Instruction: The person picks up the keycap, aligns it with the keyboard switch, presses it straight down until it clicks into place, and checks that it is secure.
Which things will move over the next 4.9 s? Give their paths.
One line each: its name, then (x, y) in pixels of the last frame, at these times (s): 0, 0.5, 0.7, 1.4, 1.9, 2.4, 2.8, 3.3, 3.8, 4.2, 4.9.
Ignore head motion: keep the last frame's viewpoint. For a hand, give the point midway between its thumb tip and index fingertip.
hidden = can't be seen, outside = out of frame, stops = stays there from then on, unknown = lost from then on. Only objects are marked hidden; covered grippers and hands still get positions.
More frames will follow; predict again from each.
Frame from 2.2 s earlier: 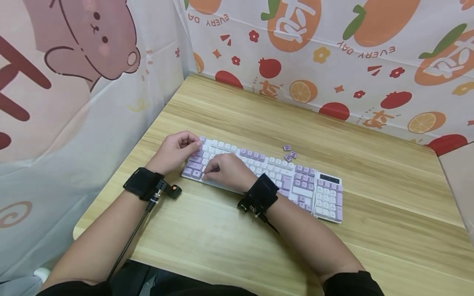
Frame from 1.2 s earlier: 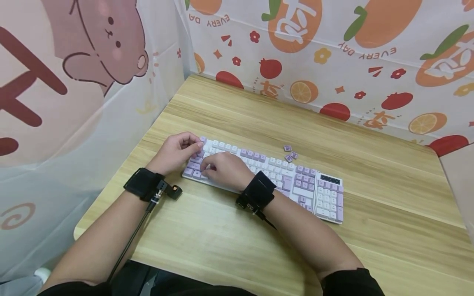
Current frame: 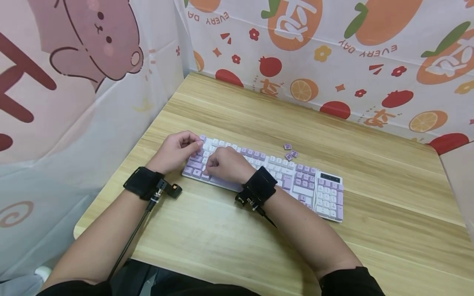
purple keycap: (287, 147) (287, 147) (287, 147) (287, 147) (287, 147) (286, 143) (284, 139) (283, 135) (284, 152) (293, 158) (299, 158)
right hand: (193, 175) (193, 178) (193, 170) (198, 172) (204, 166) (255, 142) (278, 149) (269, 137) (264, 154) (275, 160) (279, 158)

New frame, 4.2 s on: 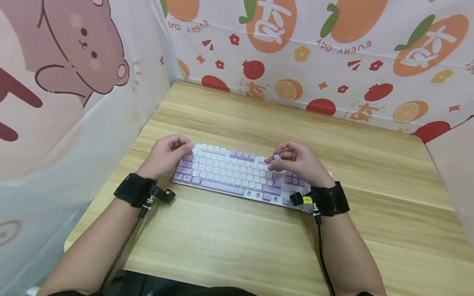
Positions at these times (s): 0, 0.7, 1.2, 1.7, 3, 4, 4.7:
purple keycap: (277, 157) (281, 156) (269, 163) (269, 162) (278, 195) (279, 196) (276, 198)
left hand: (181, 146) (261, 151) (256, 162) (257, 158) (258, 165) (258, 167) (254, 163)
right hand: (261, 160) (262, 157) (250, 165) (256, 167) (265, 198) (263, 174) (267, 157)

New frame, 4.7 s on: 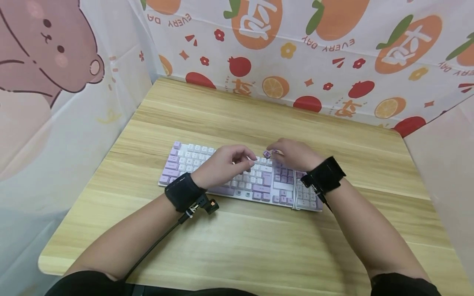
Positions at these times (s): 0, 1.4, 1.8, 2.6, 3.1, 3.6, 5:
purple keycap: (267, 154) (254, 143) (256, 152) (250, 149) (250, 149) (251, 157) (238, 193)
left hand: (242, 163) (240, 161) (240, 162) (239, 154) (238, 149) (239, 154) (229, 140)
right hand: (256, 155) (242, 142) (244, 153) (240, 154) (239, 150) (233, 156) (226, 196)

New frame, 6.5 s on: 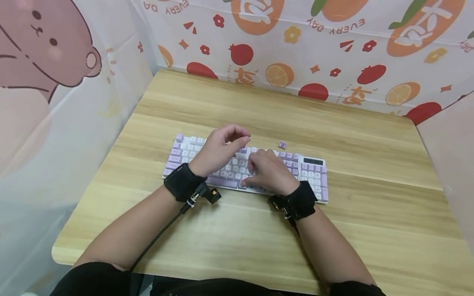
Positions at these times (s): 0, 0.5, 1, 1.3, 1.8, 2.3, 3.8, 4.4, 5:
purple keycap: (282, 146) (279, 143) (277, 141) (275, 140) (263, 136) (259, 142) (251, 186) stops
left hand: (237, 138) (235, 139) (235, 141) (235, 141) (236, 142) (241, 147) (230, 135) stops
right hand: (235, 179) (264, 143) (266, 149) (263, 143) (248, 135) (245, 140) (240, 188) (238, 189) (230, 163)

